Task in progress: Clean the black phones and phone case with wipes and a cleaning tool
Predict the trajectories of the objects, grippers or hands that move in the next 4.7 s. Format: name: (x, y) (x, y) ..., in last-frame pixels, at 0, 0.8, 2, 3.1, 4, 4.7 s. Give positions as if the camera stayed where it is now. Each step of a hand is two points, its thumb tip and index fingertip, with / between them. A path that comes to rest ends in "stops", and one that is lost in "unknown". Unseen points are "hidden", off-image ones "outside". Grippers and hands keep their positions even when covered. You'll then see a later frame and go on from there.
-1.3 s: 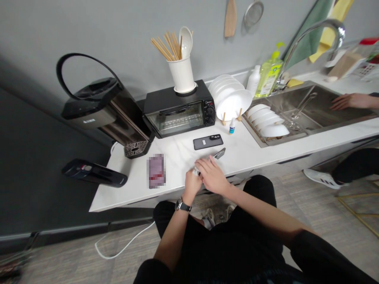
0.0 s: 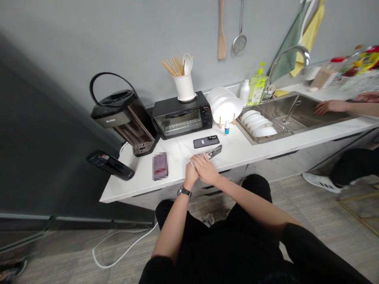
white wipe: (191, 163) (209, 157) (200, 161) (196, 155) (200, 146) (197, 148)
right hand: (201, 170)/(192, 159) (216, 163)/(207, 154) (207, 165)/(196, 157) (200, 155)/(191, 148) (198, 149)/(197, 142) (199, 150)/(193, 144)

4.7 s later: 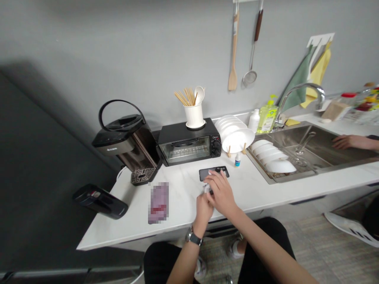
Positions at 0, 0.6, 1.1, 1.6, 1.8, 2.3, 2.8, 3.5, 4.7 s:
white wipe: (207, 188) (211, 183) (212, 182) (205, 189) (213, 179) (208, 184) (205, 189) (207, 189) (224, 182)
left hand: (212, 196)/(215, 199) (212, 195)/(216, 195) (212, 195)/(216, 196) (212, 196)/(215, 200) (211, 195)/(215, 193) (211, 196)/(215, 198) (211, 198)/(215, 202) (211, 198)/(216, 199) (217, 194)/(220, 190)
right hand: (209, 190)/(202, 183) (207, 186)/(208, 173) (207, 186)/(207, 172) (207, 191)/(199, 179) (208, 185)/(211, 170) (209, 188)/(205, 174) (209, 192)/(197, 183) (209, 191)/(200, 185) (223, 182)/(216, 174)

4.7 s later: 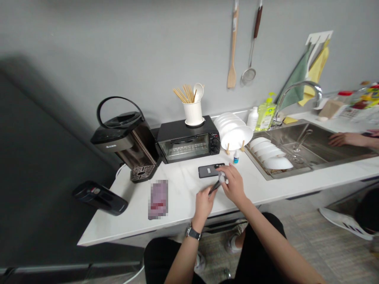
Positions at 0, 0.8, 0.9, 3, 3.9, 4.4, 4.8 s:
white wipe: (222, 178) (205, 199) (205, 199) (206, 195) (226, 180) (205, 198) (231, 174)
left hand: (215, 190)/(218, 187) (209, 193)/(213, 193) (208, 193)/(213, 193) (209, 194)/(214, 193) (217, 192)/(219, 191) (210, 196)/(214, 195) (219, 193)/(220, 189)
right hand: (222, 178)/(215, 170) (208, 199)/(199, 187) (207, 200)/(198, 188) (208, 199)/(199, 188) (226, 181)/(219, 172) (206, 202)/(197, 189) (232, 176)/(225, 170)

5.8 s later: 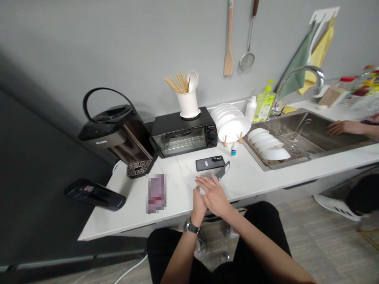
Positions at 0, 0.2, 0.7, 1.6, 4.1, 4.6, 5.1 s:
white wipe: (202, 189) (217, 173) (203, 191) (224, 175) (210, 165) (207, 171) (204, 179)
left hand: (206, 188)/(211, 189) (214, 185)/(216, 184) (206, 190)/(211, 188) (214, 189)/(219, 184) (214, 176)/(216, 177) stops
right hand: (203, 195)/(194, 183) (220, 174)/(212, 168) (205, 196)/(195, 185) (223, 176)/(215, 170) (215, 161)/(208, 162) (210, 169)/(202, 167) (206, 176)/(199, 175)

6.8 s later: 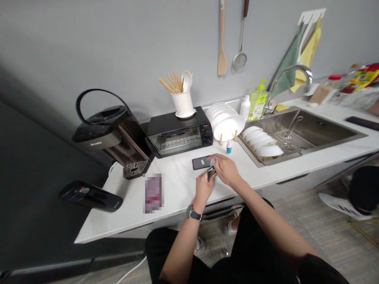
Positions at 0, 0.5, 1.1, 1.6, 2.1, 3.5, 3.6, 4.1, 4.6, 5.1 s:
black smartphone: (211, 170) (212, 169) (212, 169) (210, 175) hidden (218, 179) (218, 180) (214, 181) (217, 180) (218, 180)
white wipe: (213, 163) (212, 162) (211, 162) (206, 166) (201, 181) (206, 182) (205, 184) (224, 172) (214, 184) (208, 181)
right hand: (215, 159)/(208, 160) (215, 159)/(207, 162) (214, 159)/(207, 162) (208, 165)/(203, 166) (201, 180)/(197, 177) (207, 191)/(203, 180) (203, 198)/(198, 186) (218, 181)/(218, 170) (215, 197)/(210, 185) (200, 196)/(200, 183)

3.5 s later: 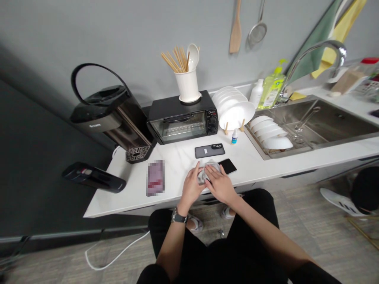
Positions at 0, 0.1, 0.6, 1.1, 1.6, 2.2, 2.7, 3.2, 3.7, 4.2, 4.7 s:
white wipe: (208, 171) (207, 174) (228, 163) (216, 174) (210, 171) (221, 165) (223, 173) (210, 171) (224, 164) (216, 176) (209, 170)
right hand: (208, 181)/(205, 169) (205, 187)/(200, 175) (221, 171)/(221, 161) (217, 186)/(213, 175) (201, 185)/(202, 172) (214, 173)/(217, 162) (220, 183)/(218, 172) (200, 187)/(201, 173) (218, 170)/(219, 161) (214, 187)/(210, 176) (201, 181)/(202, 170)

